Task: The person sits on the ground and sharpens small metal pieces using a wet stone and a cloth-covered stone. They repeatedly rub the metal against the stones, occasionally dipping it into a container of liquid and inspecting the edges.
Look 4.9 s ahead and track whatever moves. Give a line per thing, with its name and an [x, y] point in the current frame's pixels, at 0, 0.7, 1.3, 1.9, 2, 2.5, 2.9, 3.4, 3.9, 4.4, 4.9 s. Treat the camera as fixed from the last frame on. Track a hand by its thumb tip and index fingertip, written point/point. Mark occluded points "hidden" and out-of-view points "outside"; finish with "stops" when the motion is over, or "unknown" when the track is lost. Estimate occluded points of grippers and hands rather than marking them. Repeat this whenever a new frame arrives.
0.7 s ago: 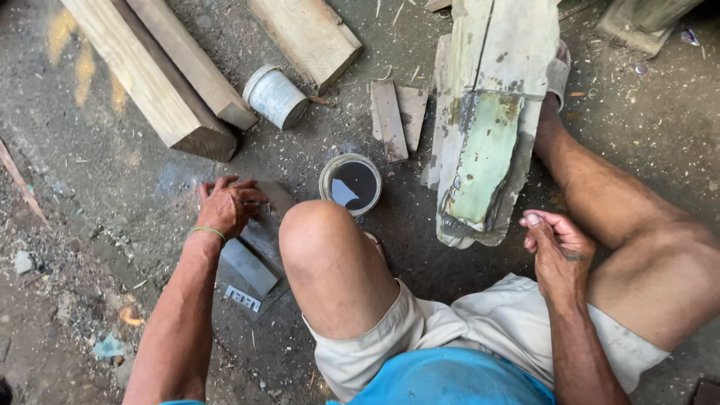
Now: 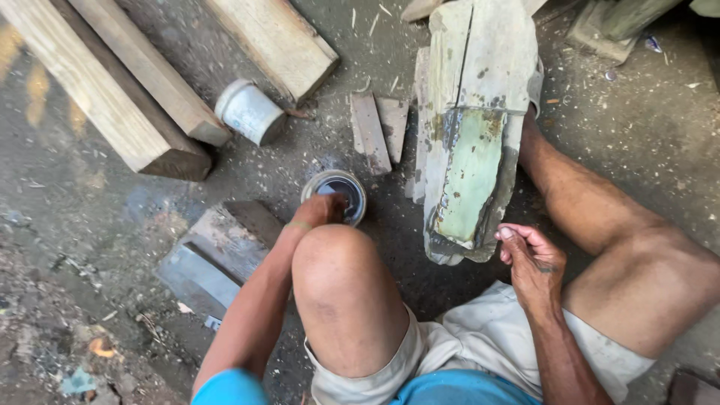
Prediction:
small flat metal blade: hidden hidden [479, 197] [472, 189] [465, 214] [467, 219] [458, 228] hidden hidden hidden [478, 179]
left hand: [334, 206]/[337, 204] [343, 175]/[343, 175] [478, 182]/[485, 167] [455, 185]/[462, 176] [448, 188]/[456, 184] [437, 185]/[457, 172] [429, 193]/[449, 178] [437, 189]/[443, 179] [432, 205]/[445, 193] [425, 195]/[444, 182] [453, 168]/[463, 161]
right hand: [506, 231]/[503, 225] [512, 245]/[512, 232] [490, 210]/[490, 199] [486, 219]/[491, 220] [480, 230]/[486, 234] [479, 216]/[492, 223] [473, 223]/[479, 227] [468, 238]/[475, 242] [474, 233]/[478, 234] [474, 220]/[480, 226] [488, 202]/[495, 207]

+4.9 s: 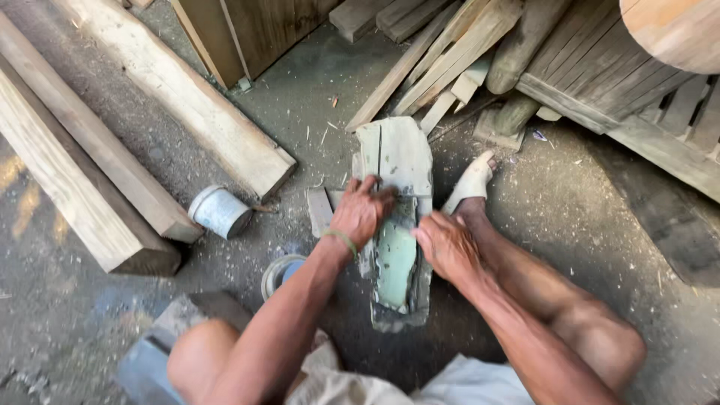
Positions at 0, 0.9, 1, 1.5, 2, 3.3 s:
small flat metal blade: [405, 222] [401, 214] [401, 261] [399, 258] hidden hidden
left hand: [381, 215]/[390, 208] [380, 207]/[386, 201] [374, 227]/[386, 218] [375, 231]/[393, 219] [378, 211]/[388, 206] [367, 232]/[379, 215]
right hand: [418, 240]/[426, 243] [416, 227]/[421, 232] [411, 259]/[419, 261] [409, 257]/[420, 261] [406, 235]/[413, 236] [411, 255]/[415, 257]

